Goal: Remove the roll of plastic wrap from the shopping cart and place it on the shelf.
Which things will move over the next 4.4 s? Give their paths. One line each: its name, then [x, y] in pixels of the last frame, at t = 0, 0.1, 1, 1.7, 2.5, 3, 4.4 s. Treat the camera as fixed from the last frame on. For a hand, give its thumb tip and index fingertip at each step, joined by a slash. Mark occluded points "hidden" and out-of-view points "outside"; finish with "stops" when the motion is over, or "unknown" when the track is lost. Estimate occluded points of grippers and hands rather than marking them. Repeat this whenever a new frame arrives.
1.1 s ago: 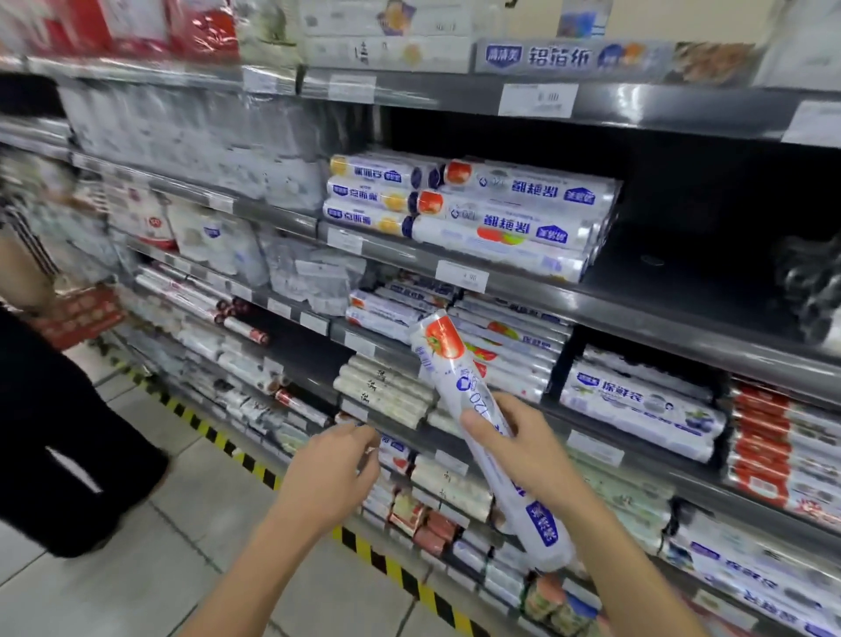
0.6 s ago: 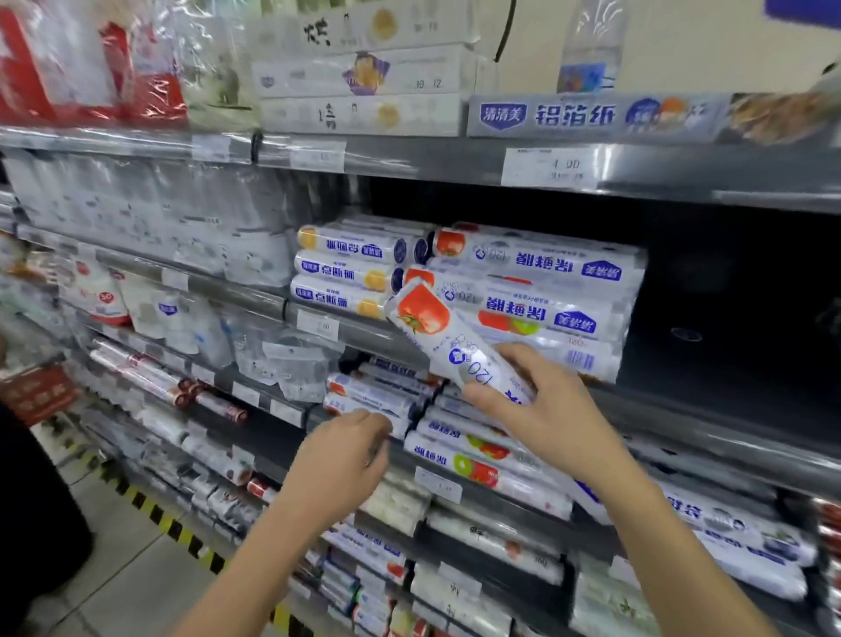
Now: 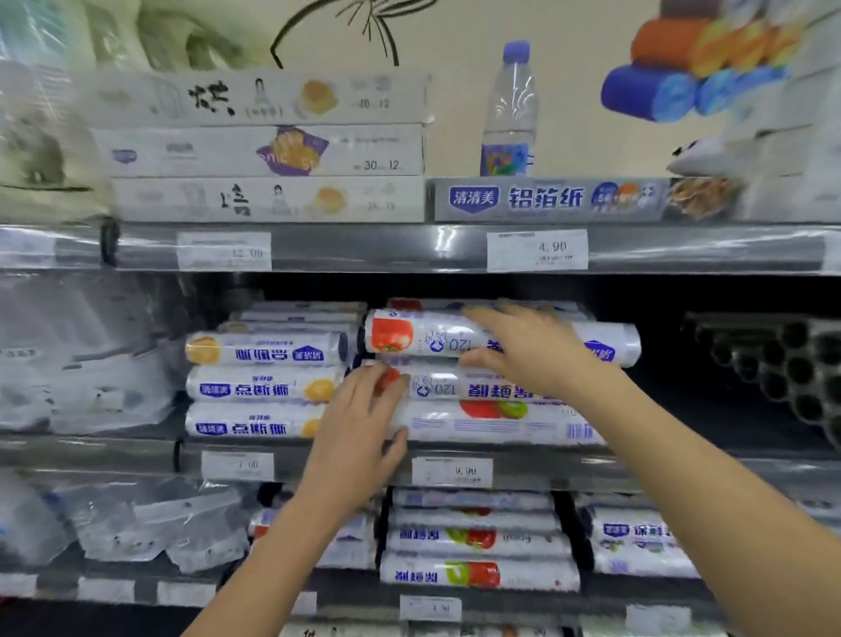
left hand: [401, 428]/[400, 381] [403, 427]/[400, 378] [391, 427]/[398, 382] [321, 475]/[324, 466] [170, 354]/[182, 338] [203, 344]/[220, 329] [215, 364]/[218, 346]
right hand: [457, 353]/[462, 305] [453, 345]/[454, 298] [453, 356]/[449, 315] [422, 463]/[434, 458] [290, 348]/[319, 323] [309, 330]/[346, 327] [320, 384]/[322, 366]

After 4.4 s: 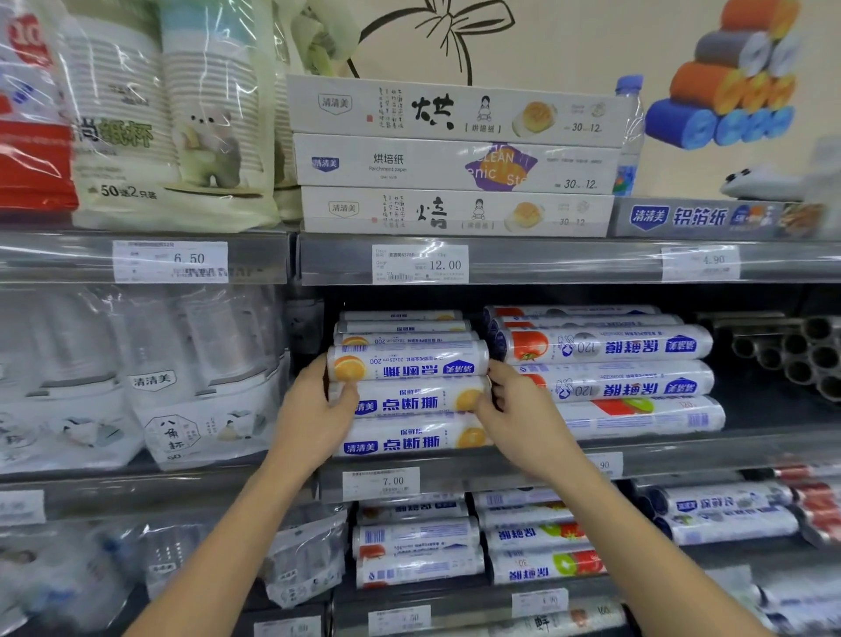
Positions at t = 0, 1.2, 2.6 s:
left hand: [353, 381]/[354, 361] [524, 434]/[510, 418] [545, 352]/[527, 343]
right hand: [478, 393]/[470, 376] [658, 429]/[647, 426] [687, 344]/[681, 329]

